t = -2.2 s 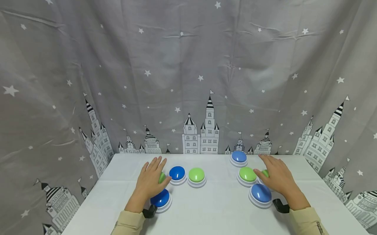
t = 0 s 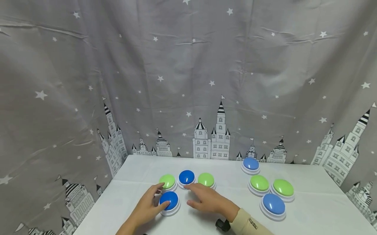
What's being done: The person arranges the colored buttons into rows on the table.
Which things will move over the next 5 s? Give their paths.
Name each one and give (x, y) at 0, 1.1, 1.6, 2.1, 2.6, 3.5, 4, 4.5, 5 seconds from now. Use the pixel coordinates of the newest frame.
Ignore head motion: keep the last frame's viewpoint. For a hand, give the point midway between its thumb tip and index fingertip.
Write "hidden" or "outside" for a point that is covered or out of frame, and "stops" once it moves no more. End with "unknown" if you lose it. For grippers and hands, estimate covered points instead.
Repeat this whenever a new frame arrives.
dark blue button: (169, 202) (171, 205) (175, 213) (172, 220) stops
left hand: (161, 191) (164, 203) (169, 210) (165, 218) (165, 219) (165, 218) (156, 193) (155, 183) (159, 183)
right hand: (178, 193) (171, 207) (177, 216) (175, 225) (176, 229) (176, 223) (174, 203) (168, 192) (168, 186)

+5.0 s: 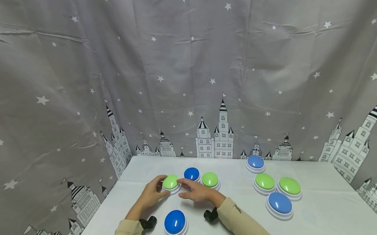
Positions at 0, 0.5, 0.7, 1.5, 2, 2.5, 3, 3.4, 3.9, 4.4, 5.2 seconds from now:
green button: (171, 183) (172, 185) (174, 188) (184, 197) stops
green button: (210, 181) (210, 181) (210, 181) (210, 181) (210, 181) (210, 181) (210, 181) (210, 181) (214, 176) (216, 172) (216, 172)
left hand: (162, 183) (164, 184) (165, 187) (174, 195) (175, 197) (174, 197) (172, 195) (174, 183) (178, 174) (182, 174) (182, 173)
right hand: (171, 187) (171, 188) (173, 192) (183, 204) (184, 206) (184, 207) (185, 203) (188, 193) (191, 182) (190, 176) (190, 177)

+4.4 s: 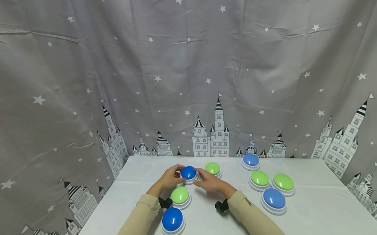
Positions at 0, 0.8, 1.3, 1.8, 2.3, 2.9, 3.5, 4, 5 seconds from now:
dark blue button: (189, 174) (190, 174) (191, 180) (192, 192) (196, 209) (199, 218) (199, 221) stops
left hand: (179, 173) (179, 171) (180, 178) (181, 190) (185, 206) (187, 215) (188, 220) (189, 219) (196, 183)
right hand: (187, 174) (187, 176) (189, 184) (192, 197) (197, 214) (200, 225) (200, 228) (200, 227) (208, 187)

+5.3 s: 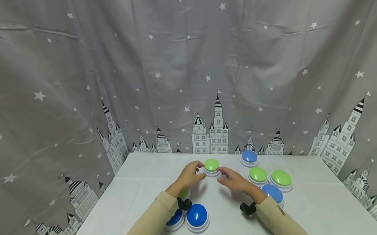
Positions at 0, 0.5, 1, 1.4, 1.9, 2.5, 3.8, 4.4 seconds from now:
green button: (211, 166) (211, 166) (211, 167) (211, 168) (207, 172) (203, 185) (200, 192) (199, 193)
left hand: (198, 170) (198, 168) (201, 167) (201, 167) (196, 171) (192, 185) (189, 192) (189, 192)
right hand: (210, 173) (210, 168) (209, 168) (209, 168) (206, 175) (202, 188) (198, 197) (198, 197)

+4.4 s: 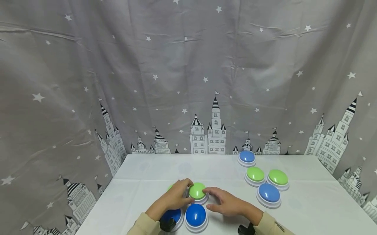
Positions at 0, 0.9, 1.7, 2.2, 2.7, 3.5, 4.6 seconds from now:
light blue button: (269, 195) (269, 195) (269, 195) (268, 195) (268, 195) (245, 201) (223, 216)
left hand: (188, 192) (209, 179) (239, 184) (252, 191) (256, 193) (234, 199) (212, 212)
right hand: (197, 197) (227, 172) (258, 178) (265, 188) (265, 190) (244, 197) (225, 213)

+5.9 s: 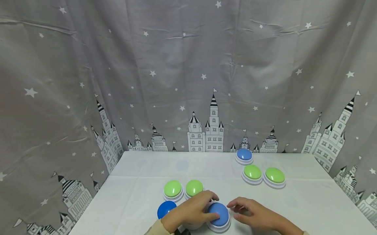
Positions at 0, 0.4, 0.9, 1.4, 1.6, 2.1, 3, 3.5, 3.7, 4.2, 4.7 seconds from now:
green button: (252, 174) (252, 174) (252, 174) (252, 174) (252, 174) (252, 173) (240, 176) (231, 183) (227, 184) (219, 189) (217, 190)
left hand: (212, 207) (221, 192) (233, 182) (238, 178) (240, 176) (240, 174) (229, 176) (219, 183) (216, 186) (208, 190) (206, 192)
right hand: (224, 209) (233, 194) (246, 179) (252, 174) (251, 174) (248, 175) (238, 177) (229, 183) (225, 186) (217, 191) (216, 193)

